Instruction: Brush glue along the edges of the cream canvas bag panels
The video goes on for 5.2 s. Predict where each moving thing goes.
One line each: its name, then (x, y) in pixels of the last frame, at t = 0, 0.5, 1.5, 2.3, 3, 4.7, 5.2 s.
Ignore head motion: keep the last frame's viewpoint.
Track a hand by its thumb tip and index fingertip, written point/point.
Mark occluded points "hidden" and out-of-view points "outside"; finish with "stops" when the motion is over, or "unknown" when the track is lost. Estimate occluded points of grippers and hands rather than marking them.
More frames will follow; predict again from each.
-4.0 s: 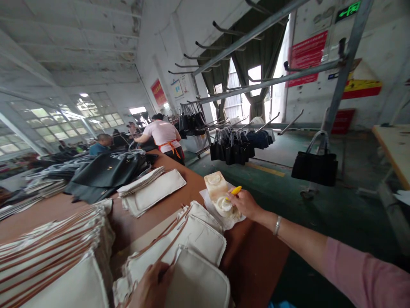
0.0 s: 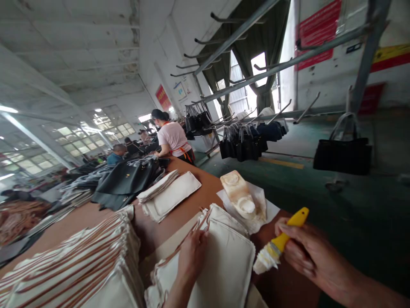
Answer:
yellow-handled glue brush: (282, 240) (313, 247) (322, 238) (279, 231) (290, 230) (372, 215) (341, 217)
cream canvas bag panel: (219, 269) (227, 272) (227, 278) outside outside outside outside
left hand: (204, 234)/(206, 238) (206, 238)/(204, 240) (212, 229)/(208, 231) (256, 273)/(255, 281) outside outside (211, 307)/(214, 300)
right hand: (280, 225)/(283, 237) (313, 229)/(311, 241) (323, 222)/(322, 233) (272, 222)/(273, 231) (285, 220)/(285, 228) (371, 198)/(378, 212) (338, 204)/(349, 219)

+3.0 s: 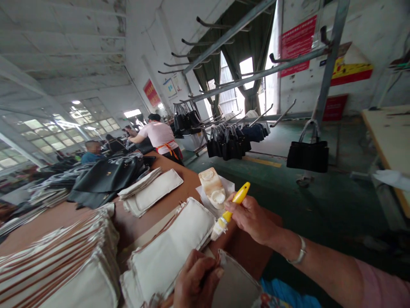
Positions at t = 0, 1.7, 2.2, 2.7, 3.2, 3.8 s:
yellow-handled glue brush: (231, 210) (279, 196) (264, 200) (263, 208) (246, 223) (220, 231)
cream canvas bag panel: (231, 287) (180, 302) (188, 305) outside outside outside
left hand: (221, 267)/(220, 269) (158, 282)/(153, 288) (175, 278)/(179, 273) (178, 303)/(179, 295) (191, 268)/(193, 273) (199, 282)/(209, 274)
right hand: (226, 203)/(229, 210) (280, 185)/(282, 194) (265, 191)/(268, 200) (261, 197)/(263, 206) (245, 214)/(249, 220) (215, 224)/(219, 231)

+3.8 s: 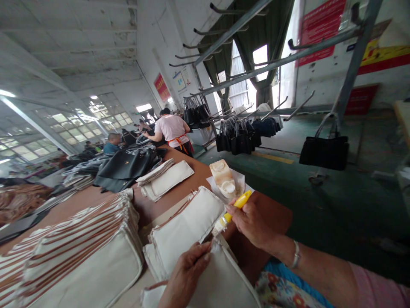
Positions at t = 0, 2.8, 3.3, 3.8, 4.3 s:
yellow-handled glue brush: (232, 212) (242, 206) (256, 194) (233, 178) (242, 187)
cream canvas bag panel: (215, 284) (124, 244) (113, 261) (90, 298) outside
cream canvas bag panel: (187, 227) (187, 227) (201, 213) (211, 208) (210, 233)
left hand: (213, 252)/(221, 248) (128, 229)/(129, 225) (194, 195)/(194, 198) (198, 200)/(200, 201) (197, 221)/(198, 217)
right hand: (228, 206)/(230, 212) (242, 198)/(245, 206) (256, 186)/(256, 194) (228, 180)/(229, 183) (235, 190)/(234, 192)

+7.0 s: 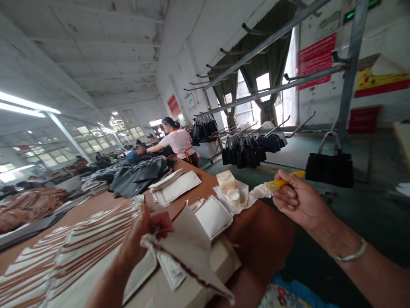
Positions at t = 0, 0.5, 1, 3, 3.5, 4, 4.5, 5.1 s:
yellow-handled glue brush: (275, 185) (244, 211) (230, 205) (243, 201) (244, 204) (245, 209) (248, 201) (264, 200)
cream canvas bag panel: (189, 248) (195, 270) (208, 260) hidden (220, 283) (114, 277) (138, 238) (138, 238)
cream canvas bag panel: (213, 216) (213, 216) (213, 216) (213, 216) (213, 216) (213, 216) (213, 216) (218, 182)
left hand: (147, 205)/(170, 235) (181, 239)/(178, 251) (195, 237)/(194, 245) unknown
right hand: (278, 174)/(280, 182) (244, 200)/(247, 207) (228, 199)/(232, 204) (234, 198)/(240, 203) (239, 196)/(242, 201) (242, 200)/(253, 216) (248, 193)/(250, 200) (264, 192)/(266, 201)

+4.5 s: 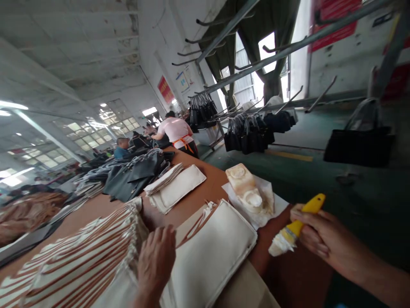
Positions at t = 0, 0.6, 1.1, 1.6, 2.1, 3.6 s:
yellow-handled glue brush: (296, 226) (321, 221) (334, 225) (332, 224) (270, 185) (313, 229)
cream canvas bag panel: (211, 255) (230, 235) (244, 252) (247, 255) (246, 244) outside
left hand: (174, 234)/(173, 229) (216, 208)/(214, 205) (227, 239)/(223, 231) (232, 218)/(228, 211) (234, 220)/(233, 225) (258, 275)/(262, 274)
right hand: (294, 212)/(297, 222) (320, 206)/(323, 220) (331, 210)/(336, 223) (332, 210)/(334, 221) (262, 187)/(263, 192) (303, 221)/(299, 232)

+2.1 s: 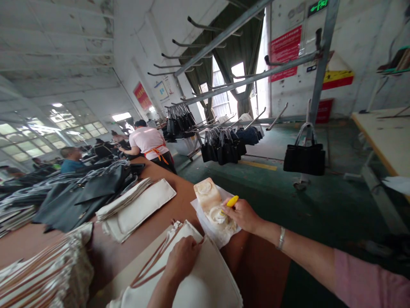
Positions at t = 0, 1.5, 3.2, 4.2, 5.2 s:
yellow-handled glue brush: (231, 204) (248, 257) (271, 247) (225, 284) outside
cream canvas bag panel: (204, 275) outside hidden outside outside
left hand: (197, 245)/(196, 251) outside unknown
right hand: (223, 207)/(224, 211) (238, 252)/(239, 261) (271, 228)/(281, 242) (216, 277)/(222, 279) (215, 299)/(224, 295)

